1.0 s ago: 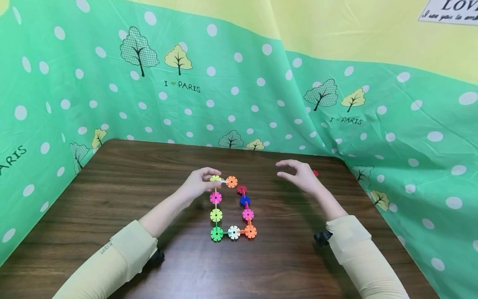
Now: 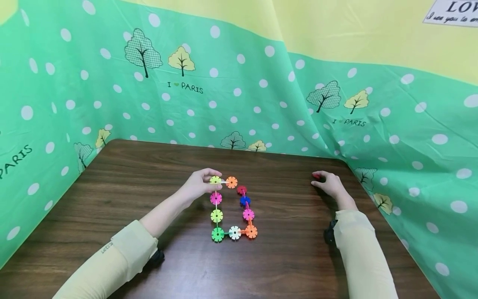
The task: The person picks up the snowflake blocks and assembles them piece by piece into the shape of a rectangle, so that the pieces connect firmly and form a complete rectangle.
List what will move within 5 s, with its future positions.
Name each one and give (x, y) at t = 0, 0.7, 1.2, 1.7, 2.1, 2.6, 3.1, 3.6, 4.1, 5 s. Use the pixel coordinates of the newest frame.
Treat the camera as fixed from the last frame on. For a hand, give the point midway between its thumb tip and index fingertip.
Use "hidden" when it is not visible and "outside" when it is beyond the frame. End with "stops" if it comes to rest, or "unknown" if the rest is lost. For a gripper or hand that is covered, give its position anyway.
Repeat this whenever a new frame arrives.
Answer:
red snowflake block: (317, 176) (312, 182) (307, 183) (302, 179) (288, 172) (266, 169) (246, 178) (238, 181) stops
right hand: (321, 178) (320, 181) (316, 184) (312, 180) (298, 174) (275, 171) (254, 181) (247, 184) (243, 185) (242, 188)

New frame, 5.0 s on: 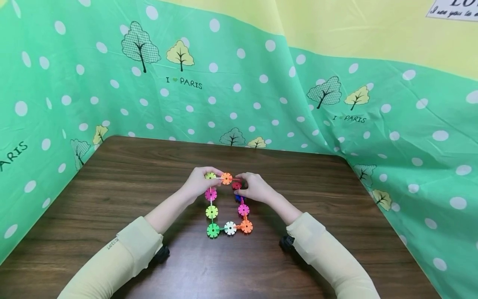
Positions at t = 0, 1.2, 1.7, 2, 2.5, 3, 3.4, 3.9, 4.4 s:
multicolored snowflake block frame: (227, 204) (227, 201) (227, 202) (227, 203) (225, 203) (224, 204) (225, 205) (230, 200) (236, 196)
red snowflake block: (235, 179) (233, 175) (234, 176) (234, 176) (232, 177) (233, 178) (234, 179) (245, 176) (255, 177)
left hand: (229, 179) (225, 176) (226, 176) (226, 176) (233, 177) (235, 178) (237, 179) (226, 172) (219, 198)
right hand: (242, 186) (247, 179) (247, 179) (247, 180) (244, 181) (247, 176) (248, 177) (258, 175) (271, 176)

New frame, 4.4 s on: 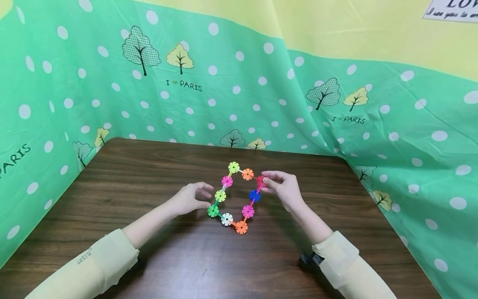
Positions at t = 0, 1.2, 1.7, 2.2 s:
red snowflake block: (255, 178) (256, 193) (256, 194) (253, 197)
left hand: (219, 199) (212, 180) stops
right hand: (270, 177) (266, 199) (266, 201) (264, 206)

